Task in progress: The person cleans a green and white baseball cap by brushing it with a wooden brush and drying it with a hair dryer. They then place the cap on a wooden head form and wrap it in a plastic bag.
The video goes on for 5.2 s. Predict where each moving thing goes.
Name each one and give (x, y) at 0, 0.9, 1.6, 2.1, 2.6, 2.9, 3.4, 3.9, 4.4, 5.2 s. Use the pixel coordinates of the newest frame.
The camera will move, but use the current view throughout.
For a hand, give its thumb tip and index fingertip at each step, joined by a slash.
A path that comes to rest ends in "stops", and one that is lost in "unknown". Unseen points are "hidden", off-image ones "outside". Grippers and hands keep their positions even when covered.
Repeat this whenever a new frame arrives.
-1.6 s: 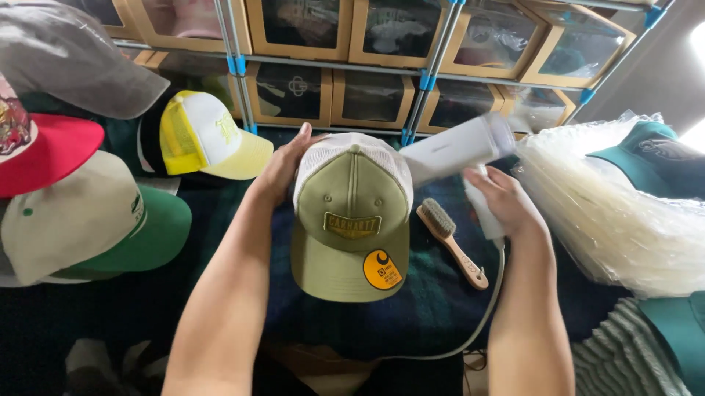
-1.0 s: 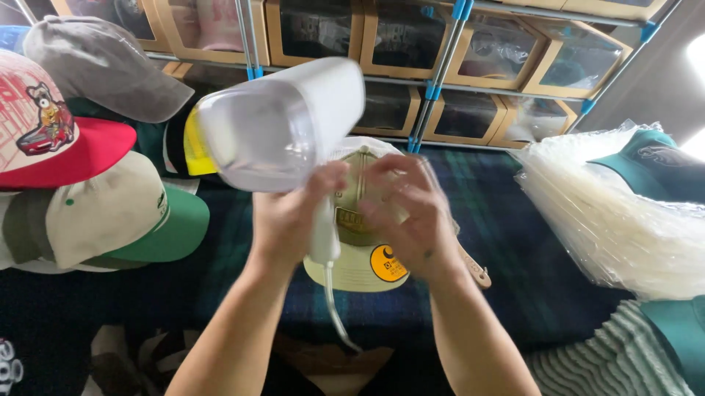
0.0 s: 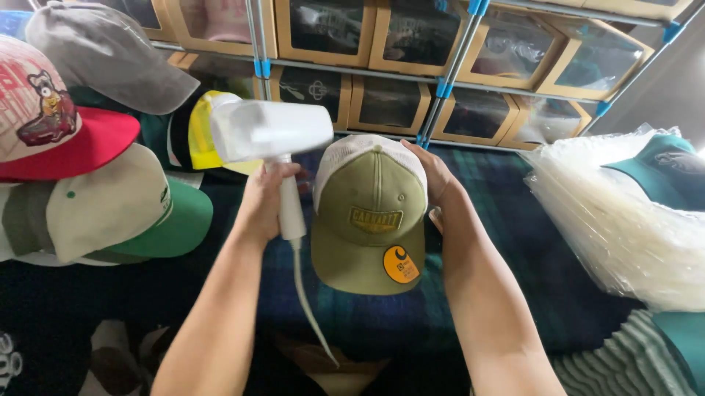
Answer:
white handheld steamer (dryer): (275, 141) (458, 106) (316, 99) (253, 153) (408, 72) (325, 66) (251, 194) (244, 200) stops
wooden brush: (436, 219) (436, 219) (436, 219) hidden hidden hidden (458, 230) (458, 182) (432, 163) (440, 228)
left hand: (296, 162)/(298, 165) (406, 153)/(394, 138) (304, 143)/(287, 127) (244, 180)/(240, 184) (380, 91)/(363, 81) (314, 89)/(299, 84) (257, 203)/(249, 220) (310, 226)/(296, 217) (332, 255)/(310, 233) (329, 140)/(343, 131)
right hand: (405, 137)/(399, 154) (404, 135)/(401, 136) (408, 129)/(382, 139) (401, 125)/(380, 135) (419, 118)/(384, 130) (419, 131)/(391, 149) (454, 254)/(470, 223) (465, 224)/(474, 189) (427, 147)/(428, 150) (447, 226)/(444, 210)

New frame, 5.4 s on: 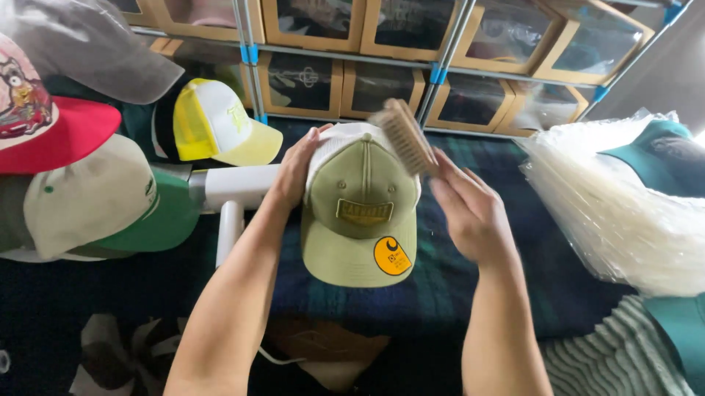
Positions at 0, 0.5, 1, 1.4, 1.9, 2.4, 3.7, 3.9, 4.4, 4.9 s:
wooden brush: (416, 148) (455, 115) (331, 131) (309, 131) (318, 123) (267, 206) (469, 182) (502, 215) (491, 253) (491, 253)
left hand: (316, 130)/(334, 126) (332, 134)/(331, 118) (325, 142)/(318, 120) (311, 151)/(304, 135) (312, 145)/(304, 139) (270, 216)/(253, 201) (311, 262)/(319, 255) (298, 244)/(291, 225) (292, 222)/(290, 203) (318, 199)/(301, 191)
right hand: (435, 180)/(433, 156) (444, 163)/(459, 136) (362, 188)/(367, 167) (363, 189)/(367, 166) (388, 185)/(384, 166) (387, 205)/(388, 197) (470, 198)/(473, 216) (500, 235)/(505, 235) (454, 225)/(459, 211) (404, 197)/(403, 186)

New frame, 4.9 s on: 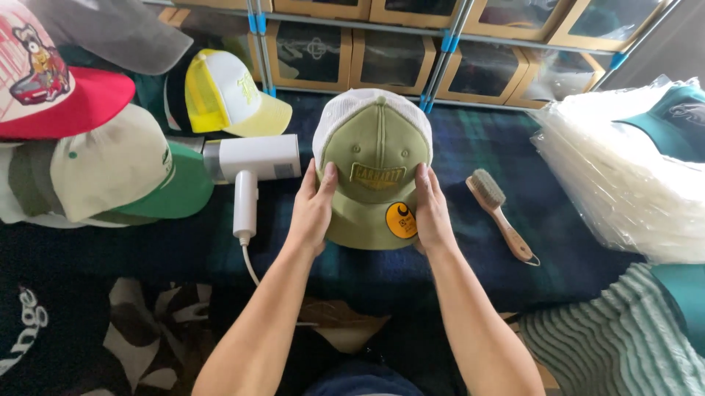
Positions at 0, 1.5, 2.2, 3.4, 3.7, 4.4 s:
olive green and white trucker cap: (372, 169) (370, 226) (370, 226) (367, 212) (366, 206) (367, 221)
left hand: (331, 167)/(314, 161) (323, 228)/(319, 208) (323, 174)/(330, 176) (305, 175)/(332, 164) (309, 177)/(307, 180) (350, 158)/(348, 158)
right hand: (417, 164)/(415, 155) (420, 220)/(416, 220) (414, 184)/(410, 178) (410, 194)/(398, 188) (420, 202)/(421, 197) (367, 161)/(365, 162)

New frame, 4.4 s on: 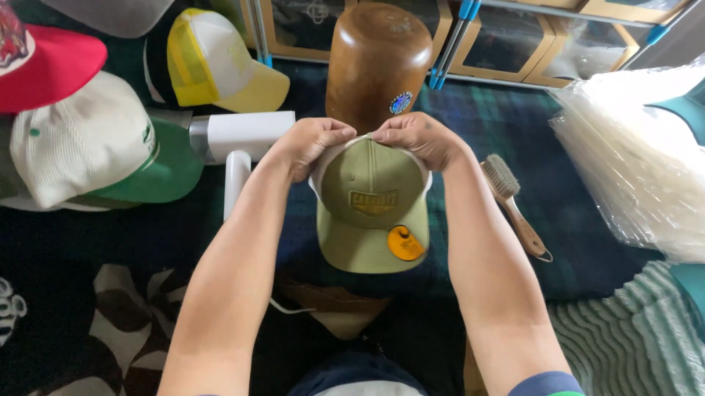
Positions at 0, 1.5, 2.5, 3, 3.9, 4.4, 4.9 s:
olive green and white trucker cap: (371, 202) outside outside outside hidden hidden hidden
left hand: (354, 131)/(351, 130) outside outside outside (702, 338)/outside outside (595, 205)/(587, 190)
right hand: (373, 135)/(371, 136) outside outside outside outside outside outside

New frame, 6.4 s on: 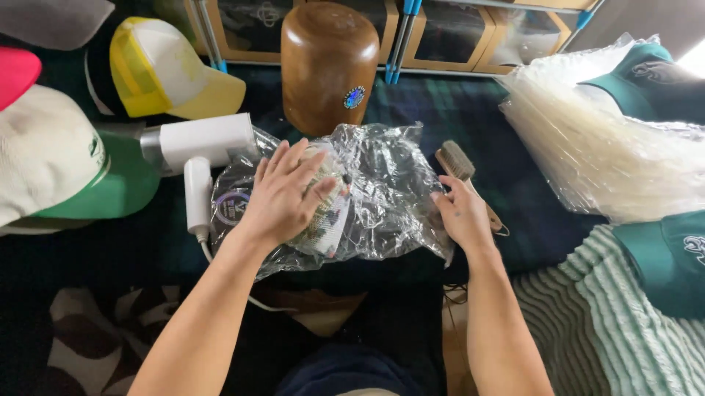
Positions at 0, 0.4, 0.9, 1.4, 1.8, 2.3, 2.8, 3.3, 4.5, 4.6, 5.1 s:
green patterned cap in clear plastic bag: (325, 200) (332, 199) (318, 195) (323, 201) (323, 203) (322, 202) (325, 202) (313, 203) (305, 212) (305, 208) (306, 205)
left hand: (332, 175)/(322, 158) (370, 184)/(363, 159) (422, 221)/(396, 181) (446, 229)/(419, 193) (443, 230)/(418, 191) (445, 230)/(418, 189) (446, 227)/(416, 188) (435, 224)/(401, 182) (432, 250)/(414, 208) (435, 251)/(417, 208) (416, 207)/(399, 178)
right hand: (435, 195)/(442, 179) (431, 198)/(435, 186) (470, 193)/(471, 187) (453, 252)/(455, 243) (512, 247)/(509, 246) (492, 252)/(490, 256) (461, 240)/(462, 238) (511, 243)/(507, 247) (451, 202)/(449, 184) (449, 199)/(443, 188) (431, 193)/(433, 190)

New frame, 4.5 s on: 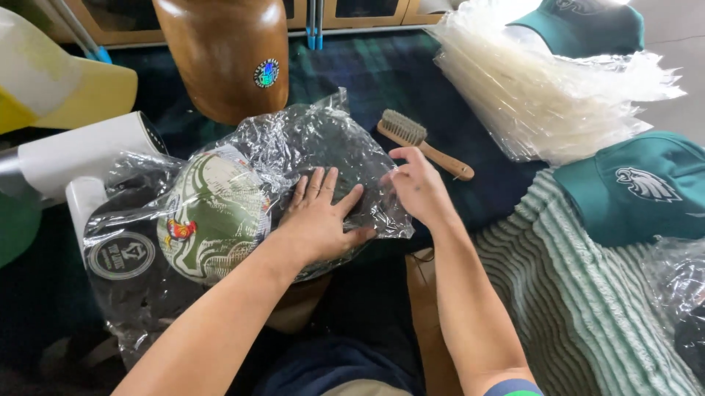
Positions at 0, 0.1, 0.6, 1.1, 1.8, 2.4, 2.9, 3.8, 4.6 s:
green patterned cap in clear plastic bag: (237, 215) (237, 210) (240, 204) (239, 205) (237, 202) (238, 198) stops
left hand: (380, 232)/(358, 188) (383, 233)/(361, 187) (360, 186)/(339, 157) (364, 184)/(333, 154) (364, 185)/(335, 151) (358, 183)/(336, 150) (362, 192)/(340, 150) (401, 214)/(371, 174) (406, 245)/(381, 179)
right hand: (396, 175)/(392, 155) (394, 171)/(386, 160) (374, 167)/(377, 163) (373, 170)/(384, 172) (369, 162)/(378, 164) (412, 135)/(411, 147) (365, 120)/(369, 122) (397, 185)/(399, 166) (434, 207)/(415, 184)

